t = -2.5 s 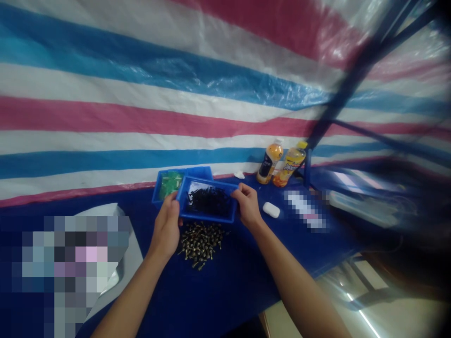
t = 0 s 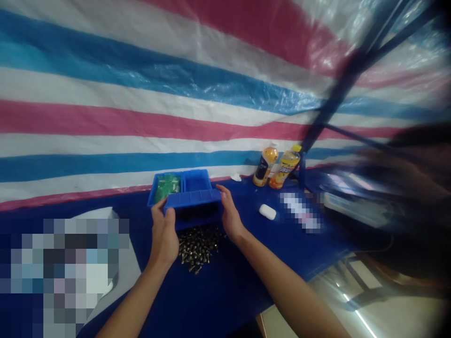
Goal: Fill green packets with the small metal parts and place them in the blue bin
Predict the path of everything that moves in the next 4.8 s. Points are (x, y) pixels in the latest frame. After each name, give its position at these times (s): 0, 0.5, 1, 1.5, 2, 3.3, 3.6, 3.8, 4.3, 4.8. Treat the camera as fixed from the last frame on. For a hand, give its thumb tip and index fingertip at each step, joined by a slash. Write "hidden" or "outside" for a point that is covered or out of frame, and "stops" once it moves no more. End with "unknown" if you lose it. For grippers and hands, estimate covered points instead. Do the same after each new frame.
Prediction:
blue plastic bin: (194, 207) (191, 209) (192, 208) (191, 209) (193, 210) (193, 211) (193, 211) (193, 212) (191, 210) (207, 187)
bunch of small black parts: (195, 214) (195, 219) (198, 221) (200, 229) (198, 233) (201, 233) stops
right hand: (224, 194)/(217, 186) (221, 196)/(214, 189) (219, 200)/(214, 190) (219, 200)/(215, 189) (219, 202)/(215, 190) (220, 209)/(215, 193) (221, 209)/(215, 193) (221, 211)/(215, 193) (215, 215)/(216, 189) (237, 187)/(234, 180)

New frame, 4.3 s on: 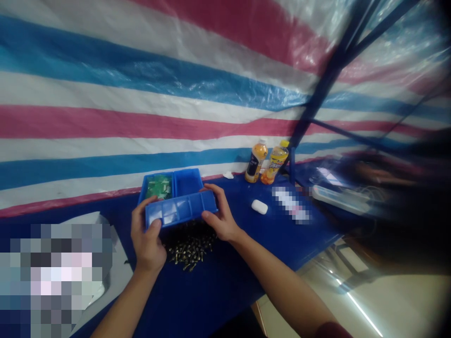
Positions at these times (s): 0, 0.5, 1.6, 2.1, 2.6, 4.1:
blue plastic bin: (181, 210) (197, 186) (218, 182) stops
left hand: (159, 218)/(154, 199) (151, 215)/(151, 198) (182, 221)/(181, 217) (197, 227)/(194, 217) (189, 271)/(171, 247) (192, 244)/(183, 225)
right hand: (204, 213)/(205, 187) (226, 185)/(224, 178) (231, 181)/(229, 182) (223, 185)/(227, 179) (225, 185)/(233, 178) (197, 247)/(203, 216)

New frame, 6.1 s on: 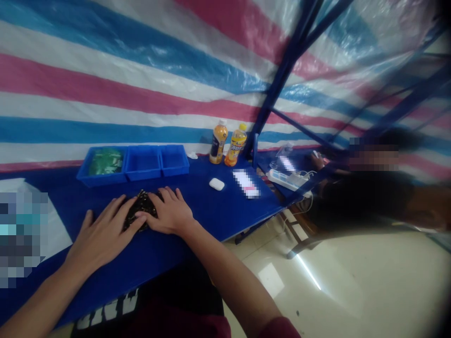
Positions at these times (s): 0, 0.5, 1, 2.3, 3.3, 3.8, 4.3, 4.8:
blue plastic bin: (104, 165) (104, 165) (104, 165) (104, 165) (84, 160) (173, 173) (194, 178) (172, 171)
bunch of green packets: (106, 161) (106, 161) (106, 161) (106, 161) (84, 156) (174, 171) (178, 183) (151, 189)
left hand: (140, 219)/(135, 198) (139, 218)/(131, 197) (137, 219)/(134, 199) (130, 213)/(128, 194) (109, 178)/(96, 170) (156, 198)/(150, 181) (137, 205)/(132, 188) (139, 206)/(137, 190)

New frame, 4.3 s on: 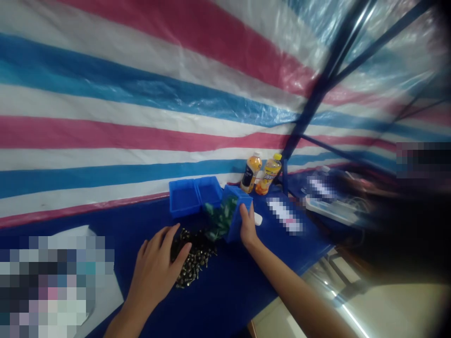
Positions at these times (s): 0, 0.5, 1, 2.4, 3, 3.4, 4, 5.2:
blue plastic bin: (236, 212) (220, 211) hidden (151, 208) (154, 207) (153, 205) stops
bunch of green packets: (221, 219) (200, 233) stops
small green packet: hidden hidden hidden hidden (247, 293) (254, 285) (211, 210) (181, 218)
left hand: (184, 247)/(178, 227) (187, 249)/(183, 229) (191, 254)/(183, 226) (167, 220)/(159, 212) (168, 224)/(163, 212) (179, 218)/(178, 204) (174, 214)/(178, 209) (180, 224)/(181, 226)
right hand: (242, 205)/(244, 194) (229, 218)/(226, 193) unknown

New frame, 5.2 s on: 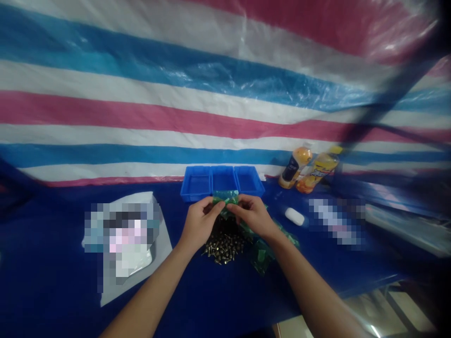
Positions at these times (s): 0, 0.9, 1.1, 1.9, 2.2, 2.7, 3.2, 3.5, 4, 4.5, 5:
small green packet: (225, 199) (214, 192) (196, 176) (202, 173) (199, 174) (200, 180) (197, 180) stops
small green packet: hidden hidden hidden hidden hidden hidden hidden hidden (246, 205) (223, 202) (222, 204)
left hand: (224, 204)/(223, 207) (206, 187)/(203, 182) (190, 177)/(185, 171) (199, 173)/(200, 165) (197, 173)/(197, 171) (192, 183)/(195, 182) (206, 174)/(211, 172) (220, 211)/(228, 209) (232, 215)/(230, 200) (220, 206)/(222, 205) (223, 209)/(224, 209)
right hand: (229, 206)/(232, 212) (249, 190)/(245, 187) (248, 196)/(246, 198) (244, 215)/(244, 205) (243, 214)/(245, 205) (249, 209)/(248, 207) (256, 209)/(252, 199) (263, 206)/(253, 196) (254, 195)/(254, 187) (229, 207)/(228, 202) (227, 209)/(227, 210)

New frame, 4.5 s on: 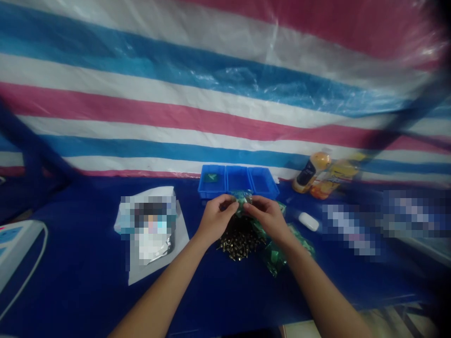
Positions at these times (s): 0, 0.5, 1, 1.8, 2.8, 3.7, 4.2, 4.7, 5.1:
small green packet: (241, 200) (240, 201) (241, 200) (240, 204) (242, 201) (214, 178) stops
left hand: (238, 203)/(238, 203) (240, 206)/(240, 207) (239, 204)/(239, 206) (239, 205)/(234, 191) (242, 206)/(234, 207) (207, 175)/(207, 172) (231, 204)/(236, 200) (234, 211)/(240, 208) (237, 212)/(242, 210)
right hand: (247, 205)/(245, 200) (244, 207)/(243, 208) (245, 204)/(244, 207) (246, 205)/(246, 196) (249, 203)/(249, 193) (271, 190)/(267, 192) (265, 229)/(255, 212) (261, 219)/(256, 216) (264, 215)/(256, 207)

